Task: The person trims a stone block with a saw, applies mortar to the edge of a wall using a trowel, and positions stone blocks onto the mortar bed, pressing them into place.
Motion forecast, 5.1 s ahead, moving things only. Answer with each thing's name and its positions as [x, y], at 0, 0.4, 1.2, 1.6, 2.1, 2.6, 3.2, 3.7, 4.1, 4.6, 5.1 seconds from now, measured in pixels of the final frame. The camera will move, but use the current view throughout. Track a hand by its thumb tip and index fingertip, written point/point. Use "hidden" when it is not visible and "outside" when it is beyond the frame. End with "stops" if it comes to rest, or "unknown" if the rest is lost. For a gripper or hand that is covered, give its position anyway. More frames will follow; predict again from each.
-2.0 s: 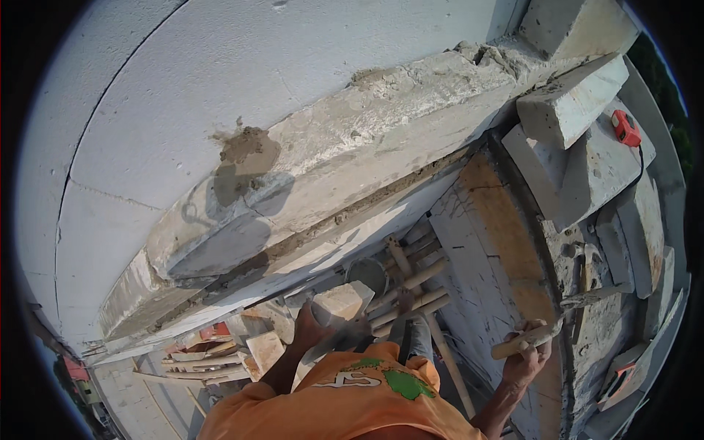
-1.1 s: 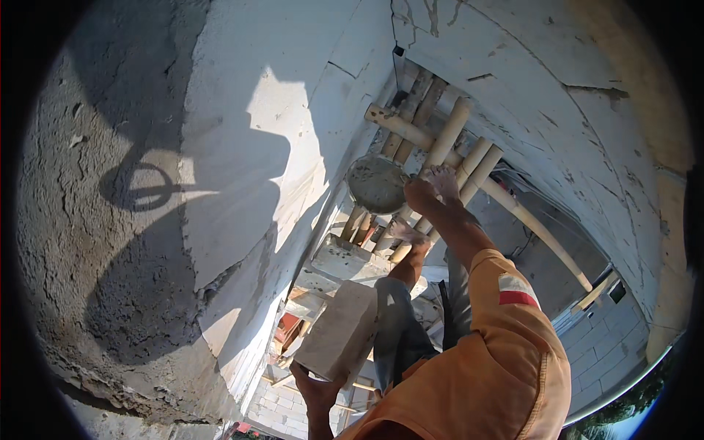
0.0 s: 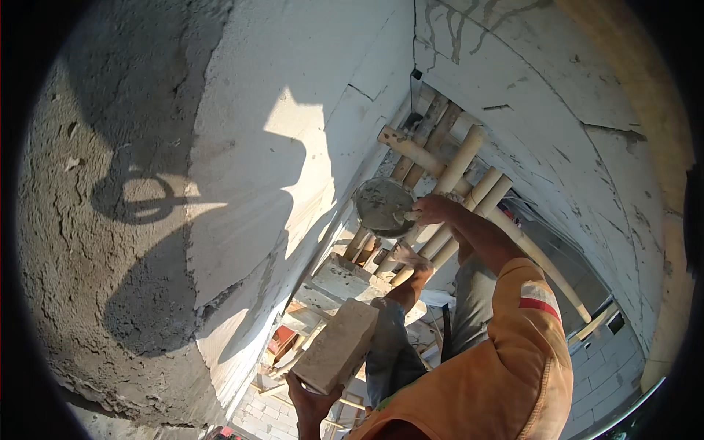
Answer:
pointed masonry trowel with wooden handle: [396, 217] [403, 250] hidden hidden hidden hidden [405, 215] [388, 219] [396, 229] [401, 240] hidden
cut pale stone block: [337, 346] [314, 347] [336, 362] [327, 370] [323, 363] [320, 366] [327, 365] [329, 364] [330, 361] [328, 357] [331, 352]
left hand: [341, 387]/[302, 366] [328, 385]/[287, 365] [346, 384]/[307, 372] [343, 387]/[303, 378] [338, 382]/[299, 372] [334, 387]/[297, 375] [334, 399]/[297, 377] [334, 399]/[298, 378] [335, 395]/[298, 375] [333, 384]/[297, 363] [341, 379]/[301, 361]
right hand: [419, 225]/[418, 215] [454, 275]/[448, 254] unknown

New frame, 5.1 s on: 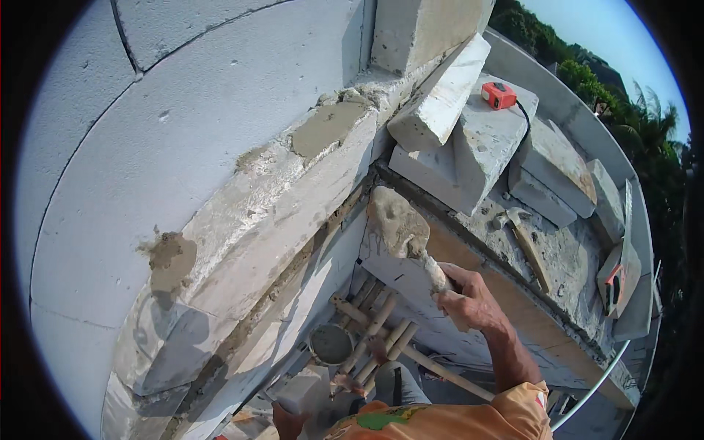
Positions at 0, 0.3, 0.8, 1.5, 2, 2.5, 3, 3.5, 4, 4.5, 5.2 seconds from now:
pointed masonry trowel with wooden handle: [408, 235] [413, 75] [405, 74] [390, 100] [368, 121] [368, 129] [384, 140] [373, 194] [323, 157] [406, 168] [357, 292]
left hand: [311, 416]/[281, 402] [314, 416]/[289, 408] [316, 418]/[290, 410] [311, 419]/[283, 410] [309, 418]/[279, 407] [308, 417]/[280, 408] [305, 416]/[274, 405] [304, 414]/[275, 401] [300, 416]/[272, 401] [306, 415]/[278, 402] [340, 415]/[311, 421]
right hand: [439, 297]/[429, 273] [452, 136]/[446, 101] [452, 130]/[440, 94] [435, 159]/[428, 124] [425, 182]/[412, 141] [417, 196]/[411, 157] [402, 175]/[391, 183] [391, 250]/[385, 237] [356, 223]/[357, 183] [405, 247]/[403, 211] [384, 310]/[379, 301]

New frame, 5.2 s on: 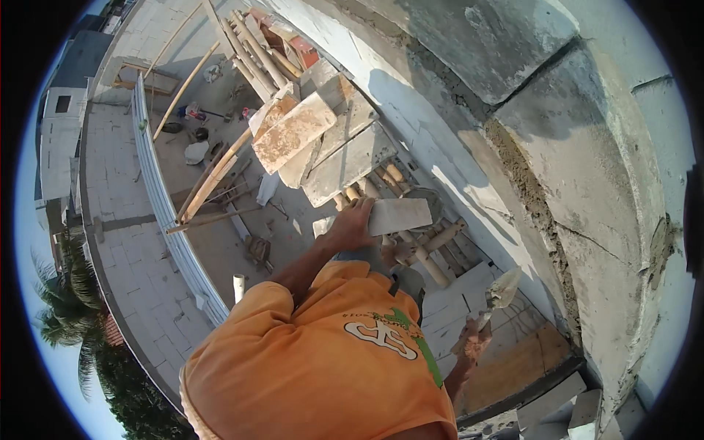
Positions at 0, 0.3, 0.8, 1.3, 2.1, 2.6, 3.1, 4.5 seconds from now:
pointed masonry trowel with wooden handle: [498, 296] [482, 260] [461, 249] [447, 236] [434, 214] [433, 211] [428, 217] [558, 392]
cut pale stone block: [398, 216] [378, 212] [342, 191] [349, 198] [351, 213] [345, 214] [337, 212] [365, 190]
left hand: [373, 238]/[371, 203] [360, 241]/[347, 208] [331, 220]/[310, 196] [338, 225]/[322, 201] [338, 234]/[324, 205] [332, 233]/[318, 206] [327, 229]/[309, 212] [349, 195]/[350, 162]
right hand: [474, 318]/[480, 312] [473, 294]/[483, 288] [459, 278]/[469, 274] [445, 248]/[450, 250] [429, 223]/[432, 227] [428, 226]/[435, 227] [429, 231]/[435, 228] outside/[532, 428]

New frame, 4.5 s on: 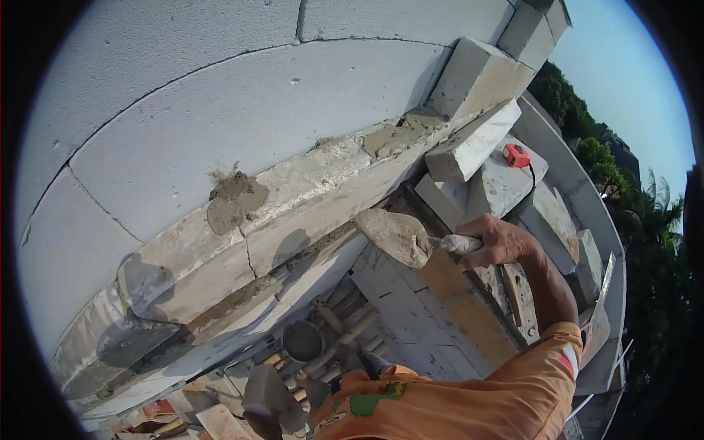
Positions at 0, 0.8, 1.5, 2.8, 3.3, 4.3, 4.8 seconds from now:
pointed masonry trowel with wooden handle: [409, 240] [407, 123] [419, 147] [345, 313] [313, 345] [303, 352] [323, 338]
cut pale stone block: [273, 397] [274, 390] [276, 383] [273, 387] [264, 391] [263, 389] [264, 383]
left hand: [278, 410]/[248, 405] [285, 407]/[254, 404] [284, 402]/[255, 399] [277, 407]/[250, 394] [267, 409]/[237, 392] [269, 406]/[240, 388] [264, 403]/[239, 384]
right hand: [465, 266]/[456, 249] [459, 149]/[456, 134] [460, 163]/[462, 148] [367, 325]/[368, 321] [325, 355]/[325, 355] [317, 361]/[317, 360] [351, 350]/[349, 342]

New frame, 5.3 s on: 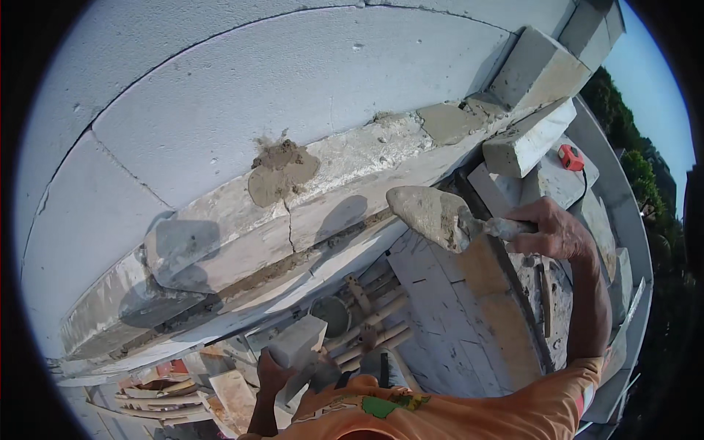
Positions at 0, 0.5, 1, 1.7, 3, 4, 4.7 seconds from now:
pointed masonry trowel with wooden handle: [449, 221] [452, 123] [474, 104] [501, 124] [486, 181] [348, 317] [325, 330]
cut pale stone block: [299, 345] [288, 359] [288, 354] [303, 341] [317, 325] [293, 343] [293, 337]
left hand: [296, 372]/[271, 350] [295, 381]/[267, 366] [294, 379]/[263, 365] [306, 368]/[275, 351] [319, 360]/[283, 339] [287, 366]/[269, 342] [295, 354]/[272, 332]
right hand: [519, 252]/[506, 229] [523, 147]/[518, 123] [529, 153]/[528, 131] [538, 152]/[537, 139] [514, 228]/[516, 212] [353, 331]/[355, 330] [336, 341]/[337, 340]

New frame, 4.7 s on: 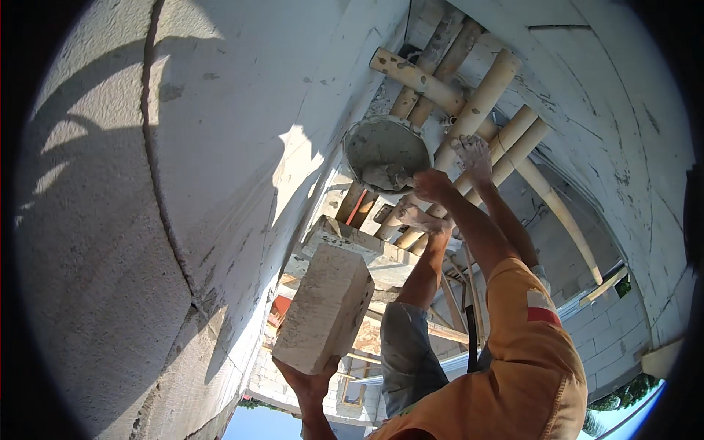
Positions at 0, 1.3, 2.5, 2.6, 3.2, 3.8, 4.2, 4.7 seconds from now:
pointed masonry trowel with wooden handle: [392, 178] outside outside outside hidden hidden hidden hidden
cut pale stone block: [324, 309] outside outside outside outside outside outside outside
left hand: [340, 357]/[284, 338] outside/[246, 437] outside outside outside outside outside outside
right hand: [419, 191]/[420, 184] outside unknown

